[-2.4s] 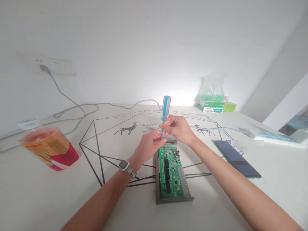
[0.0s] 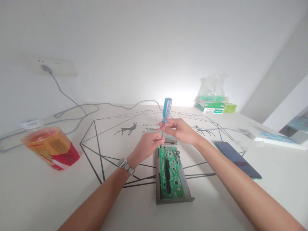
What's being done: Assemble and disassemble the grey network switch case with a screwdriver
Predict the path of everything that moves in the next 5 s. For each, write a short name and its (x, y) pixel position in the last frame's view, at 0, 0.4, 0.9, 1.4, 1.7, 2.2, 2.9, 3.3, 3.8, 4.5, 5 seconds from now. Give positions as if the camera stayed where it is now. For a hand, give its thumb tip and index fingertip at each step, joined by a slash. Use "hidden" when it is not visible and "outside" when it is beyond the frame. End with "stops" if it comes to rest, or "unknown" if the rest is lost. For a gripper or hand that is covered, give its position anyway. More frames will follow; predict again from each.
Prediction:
right hand: (161, 129)/(160, 132) (160, 127)/(164, 130) (160, 128)/(161, 132) (159, 126)/(164, 129) (162, 125)/(159, 124) (160, 123)/(169, 122) (162, 123)/(164, 123) (159, 122)/(167, 123) (160, 123)/(162, 122) (160, 124)/(166, 123) (161, 124)/(166, 121)

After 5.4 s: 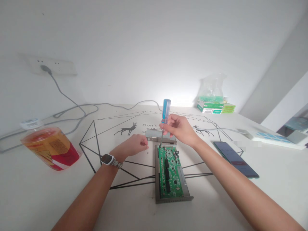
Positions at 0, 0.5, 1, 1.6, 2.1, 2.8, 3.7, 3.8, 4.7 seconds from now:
blue-handled screwdriver: (164, 120) (165, 119) (182, 117) (198, 127) (196, 128) (198, 128) (198, 127) (199, 127) (183, 116)
left hand: (147, 146)/(146, 148) (144, 149)/(144, 151) (148, 147)/(147, 149) (158, 152)/(158, 150) (160, 153)/(159, 152) (162, 149)/(157, 152) (161, 149)/(157, 152) (162, 148)/(157, 152) (168, 147)/(166, 151)
right hand: (158, 126)/(164, 125) (160, 122)/(164, 124) (177, 116)/(178, 120) (194, 126)/(192, 128) (194, 126)/(190, 128) (196, 125)/(192, 128) (193, 126)/(192, 128) (193, 126)/(192, 128) (177, 128)/(176, 127)

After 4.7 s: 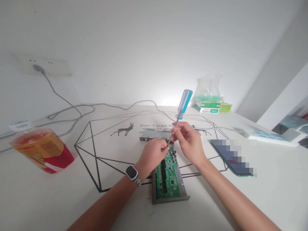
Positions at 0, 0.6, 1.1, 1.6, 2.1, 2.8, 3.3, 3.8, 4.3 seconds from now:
blue-handled screwdriver: (179, 116) (181, 117) (177, 119) (174, 119) (173, 118) (175, 117) (173, 117) stops
grey switch base with green circuit board: (167, 173) (167, 173) (167, 181) (167, 180) (166, 172) stops
left hand: (164, 147)/(163, 151) (166, 144)/(169, 147) (166, 146)/(167, 151) (166, 146)/(167, 151) (165, 143)/(166, 147) (173, 138)/(170, 141) (172, 139)/(171, 144) (173, 139)/(170, 139) (170, 138)/(170, 143)
right hand: (173, 128)/(172, 127) (176, 127)/(176, 126) (172, 130)/(172, 129) (169, 129)/(172, 133) (168, 126)/(173, 131) (168, 127)/(174, 133) (170, 127)/(166, 128) (168, 127)/(169, 132) (171, 127)/(169, 127)

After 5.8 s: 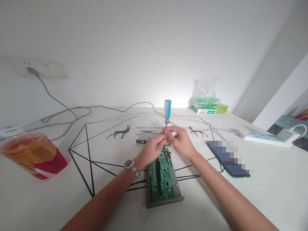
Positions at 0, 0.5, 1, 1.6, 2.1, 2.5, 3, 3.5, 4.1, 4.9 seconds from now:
right hand: (165, 130)/(162, 132) (164, 129)/(168, 135) (167, 129)/(165, 131) (168, 122)/(164, 123) (165, 124)/(173, 124) (162, 122)/(174, 124) (166, 125)/(165, 123) (167, 127)/(169, 125) stops

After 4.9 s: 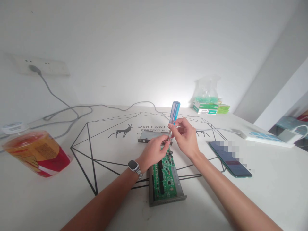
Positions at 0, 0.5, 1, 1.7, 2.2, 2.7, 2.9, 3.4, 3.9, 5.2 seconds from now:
blue-handled screwdriver: (172, 123) (190, 145) (188, 159) (192, 151) stops
grey switch base with green circuit board: (165, 175) (164, 175) (165, 174) (164, 170) (164, 168) (160, 150) (161, 153) (154, 151) (153, 151) (173, 135)
grey metal switch cover: (150, 136) (150, 136) (150, 136) (163, 126) (173, 125) (176, 136) (169, 143) (167, 145) (165, 148) (167, 137)
left hand: (169, 142)/(170, 144) (159, 150)/(154, 142) (155, 164)/(152, 141) (155, 157)/(151, 135) (155, 152)/(152, 158) (155, 134)/(153, 130) (153, 133)/(152, 129) (149, 131)/(149, 127) (150, 132)/(149, 127) (140, 155)/(141, 157)
right hand: (169, 124)/(173, 125) (181, 134)/(189, 138) (179, 144)/(185, 143) (168, 132)/(173, 131) (176, 133)/(182, 132) (185, 132)/(179, 136) (180, 139)/(174, 145) (178, 141)/(174, 148) (174, 143)/(172, 150) (175, 148)/(174, 134)

